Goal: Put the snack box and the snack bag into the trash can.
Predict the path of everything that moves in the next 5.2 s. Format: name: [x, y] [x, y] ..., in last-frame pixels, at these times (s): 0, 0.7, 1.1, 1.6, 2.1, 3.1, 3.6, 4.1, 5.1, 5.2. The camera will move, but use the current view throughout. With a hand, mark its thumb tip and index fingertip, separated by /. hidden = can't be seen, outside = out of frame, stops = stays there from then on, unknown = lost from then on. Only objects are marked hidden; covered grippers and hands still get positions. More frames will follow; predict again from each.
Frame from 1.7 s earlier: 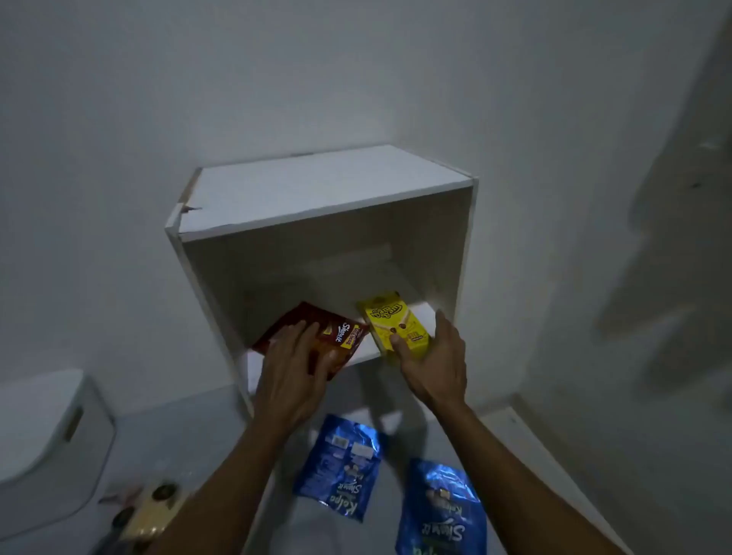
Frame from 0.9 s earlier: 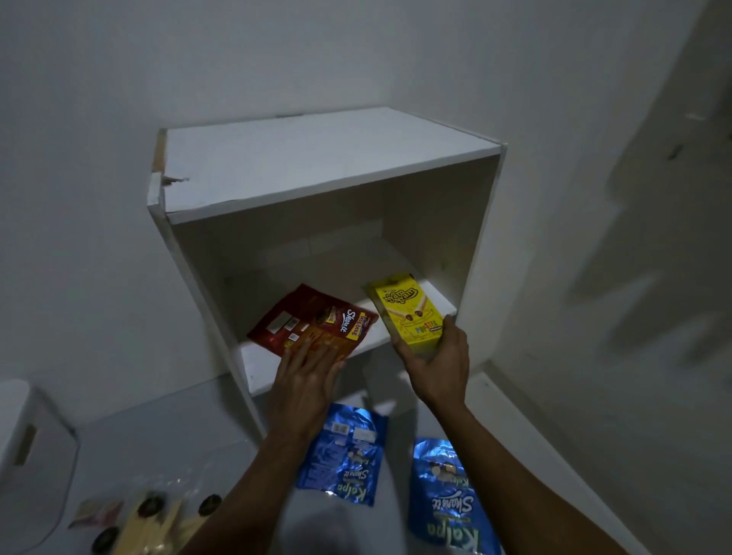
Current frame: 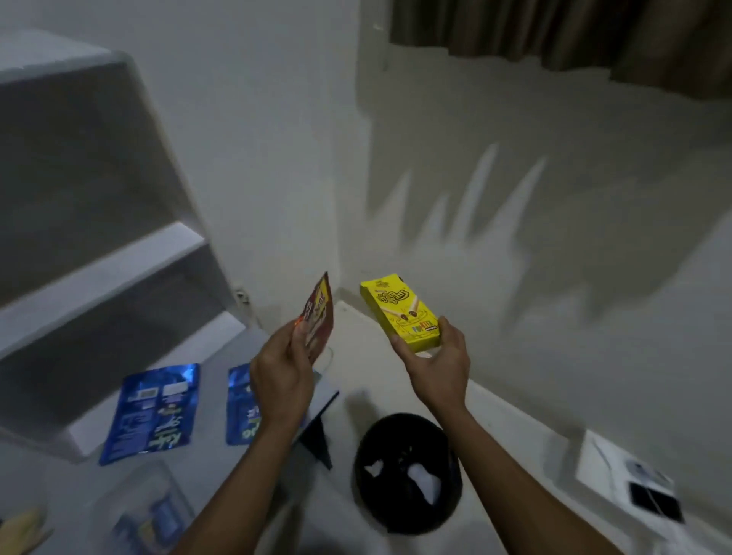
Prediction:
red snack bag: [318, 317] [379, 456] [391, 470] [406, 488] stops
yellow snack box: [399, 310] [443, 438] [438, 442] [442, 495] hidden hidden hidden hidden hidden hidden
blue Kalpa snack bag: [152, 412] [152, 412] [152, 412] [152, 412] [152, 412] [173, 420] [189, 420] [188, 397] [381, 417] [389, 441]
blue Kalpa snack bag: [241, 405] [241, 405] [241, 405] [241, 405] [241, 405] [284, 411] [293, 415] [271, 388] [469, 462] [473, 480]
left hand: [297, 325]/[301, 323] [381, 410]/[383, 422] [407, 412]/[396, 409] [366, 397]/[354, 394] [187, 476]/[171, 469] [167, 422]/[113, 433] [151, 432]/[126, 432] [131, 405]/[130, 409] [384, 421]/[378, 423] [398, 432]/[393, 439]
right hand: [396, 336]/[433, 321] [431, 438]/[462, 452] [436, 438]/[481, 435] [415, 401]/[434, 395] [284, 424]/[306, 404] [265, 376]/[301, 345] [274, 376]/[293, 362] [274, 359]/[275, 358] [512, 436]/[508, 446] [517, 448]/[517, 460]

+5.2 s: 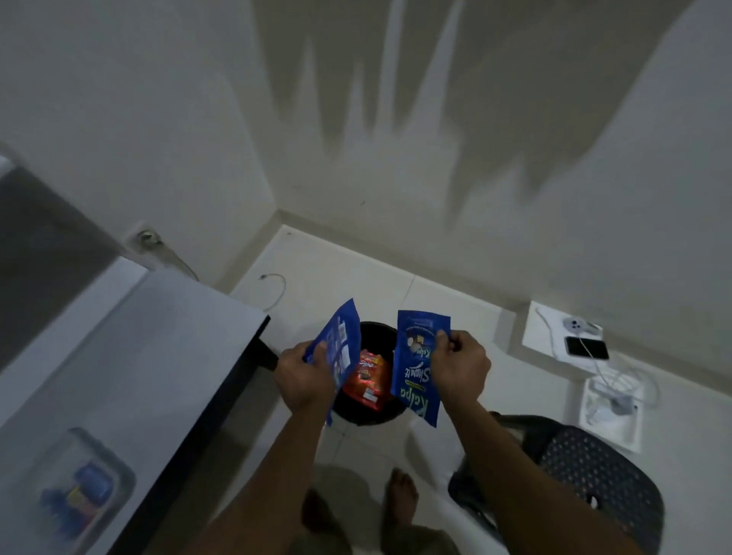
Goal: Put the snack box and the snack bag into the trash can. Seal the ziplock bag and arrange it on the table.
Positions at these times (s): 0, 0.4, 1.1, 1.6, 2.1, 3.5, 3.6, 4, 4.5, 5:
blue Kalpa snack bag: [337, 349] [350, 354] [356, 373] [356, 373] hidden hidden hidden hidden hidden hidden
blue Kalpa snack bag: [420, 365] [407, 378] [378, 382] [378, 382] hidden hidden hidden hidden hidden hidden
left hand: [320, 342]/[317, 349] [346, 345]/[343, 352] [345, 334]/[330, 332] [218, 373]/[201, 371] outside outside outside outside outside outside
right hand: [444, 330]/[446, 340] [425, 343]/[425, 348] [397, 328]/[409, 325] [302, 325]/[311, 316] outside outside outside outside outside outside

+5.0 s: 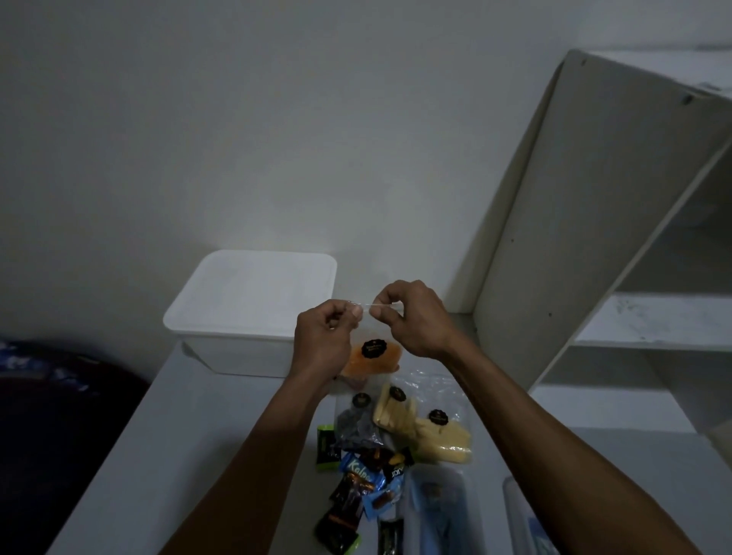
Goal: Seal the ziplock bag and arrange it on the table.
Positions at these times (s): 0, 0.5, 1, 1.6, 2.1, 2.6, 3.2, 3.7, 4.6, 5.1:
ziplock bag of orange snacks: [373, 346] [376, 342] [372, 338] [376, 334] [372, 335] [373, 339] [362, 340] [367, 358] [340, 390] [364, 427]
left hand: [357, 307]/[361, 313] [355, 301]/[358, 305] [349, 298]/[353, 304] [349, 294]/[354, 295] [363, 295]/[366, 296] [365, 284]/[350, 292] [358, 298]/[363, 313] [367, 320]/[370, 344] [320, 336]/[324, 338] [336, 381]/[338, 381]
right hand: [369, 304]/[374, 311] [385, 299]/[387, 305] [392, 296]/[395, 303] [401, 291]/[409, 299] [386, 288]/[391, 303] [381, 296]/[386, 312] [377, 312]/[377, 326] [380, 324]/[380, 340] [374, 354]/[374, 357] [396, 391]/[394, 396]

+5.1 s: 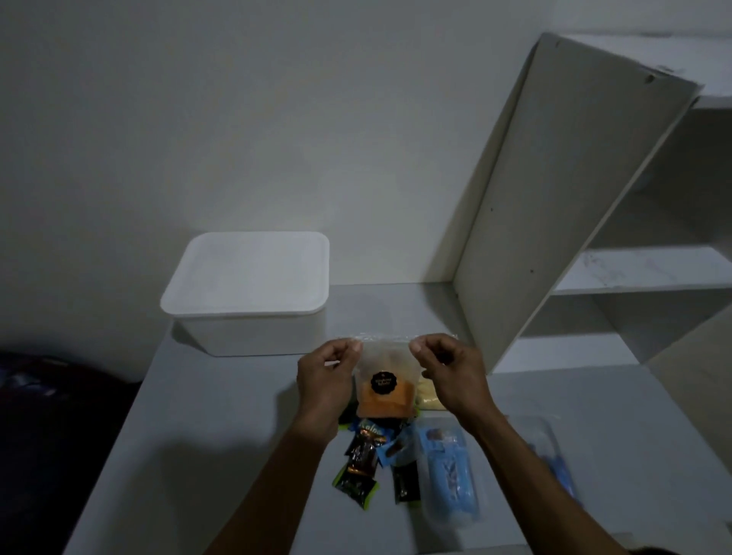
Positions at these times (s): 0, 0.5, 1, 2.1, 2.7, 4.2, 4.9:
ziplock bag of orange snacks: [385, 380] [391, 276] [375, 265] [368, 263] stops
ziplock bag of yellow stick snacks: [396, 367] [396, 367] [396, 367] [396, 367] [397, 365] [371, 351] [359, 348]
left hand: [358, 342]/[359, 342] [372, 261]/[372, 259] [359, 259]/[357, 256] [362, 259]/[357, 268] [389, 347]/[380, 353] [346, 306]/[352, 308] [324, 302]/[330, 301]
right hand: [414, 344]/[412, 349] [411, 260]/[409, 264] [389, 256]/[391, 259] [394, 268]/[403, 268] [408, 351]/[419, 338] [358, 301]/[361, 307] [364, 296]/[369, 306]

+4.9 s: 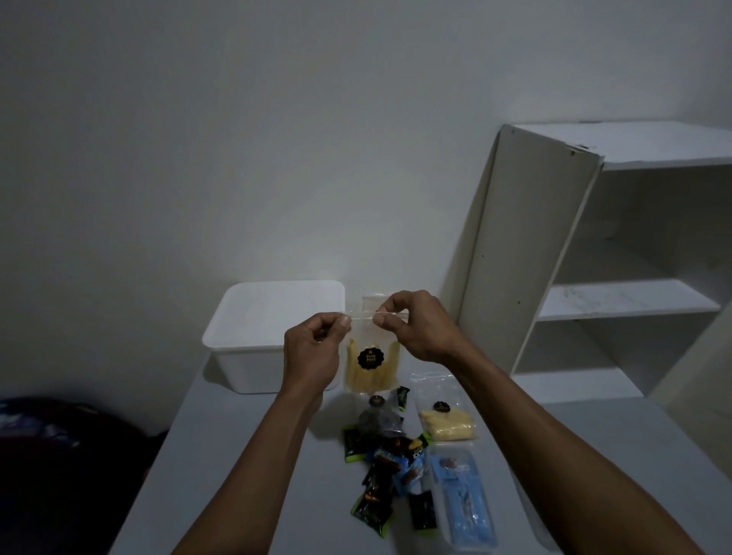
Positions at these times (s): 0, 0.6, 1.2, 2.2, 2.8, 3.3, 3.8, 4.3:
ziplock bag of yellow stick snacks: [372, 355] [361, 351] [356, 352] [364, 355] [364, 360] [362, 357] [372, 363] [411, 354]
left hand: [344, 318]/[348, 317] [331, 316]/[334, 315] [328, 315]/[330, 315] [349, 319]/[359, 332] [356, 331]/[365, 342] [351, 332]/[359, 336] [339, 324]/[338, 320] [383, 328]/[384, 327]
right hand: [375, 312]/[379, 320] [374, 309]/[377, 318] [374, 312]/[382, 319] [368, 323]/[371, 336] [378, 340]/[376, 354] [360, 340]/[363, 343] [393, 333]/[390, 337] [438, 326]/[436, 328]

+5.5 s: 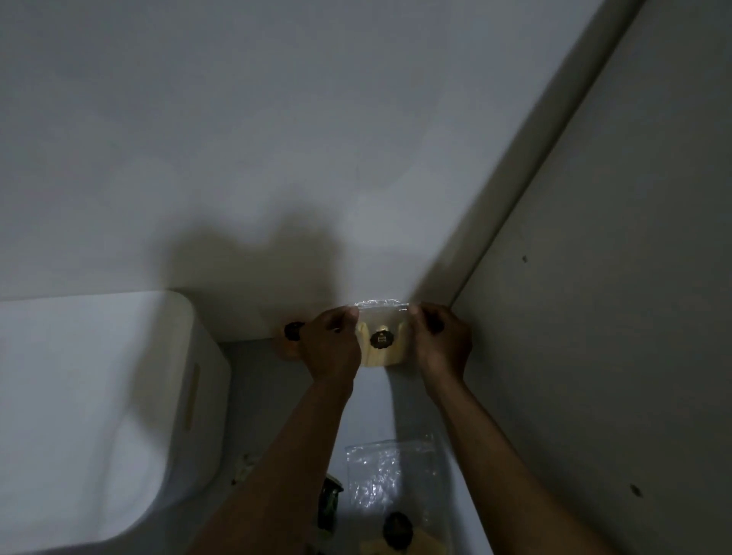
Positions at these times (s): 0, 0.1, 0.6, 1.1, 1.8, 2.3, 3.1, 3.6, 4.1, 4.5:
ziplock bag of dark snacks: [285, 551] [285, 551] [285, 551] [288, 543] outside outside hidden hidden hidden hidden
left hand: [354, 311]/[354, 307] [354, 310]/[354, 309] [284, 394]/[280, 388] [254, 502]/[247, 511] outside unknown
right hand: [415, 310]/[414, 310] [416, 310]/[416, 309] [367, 397]/[364, 391] [310, 489]/[317, 450] outside outside unknown

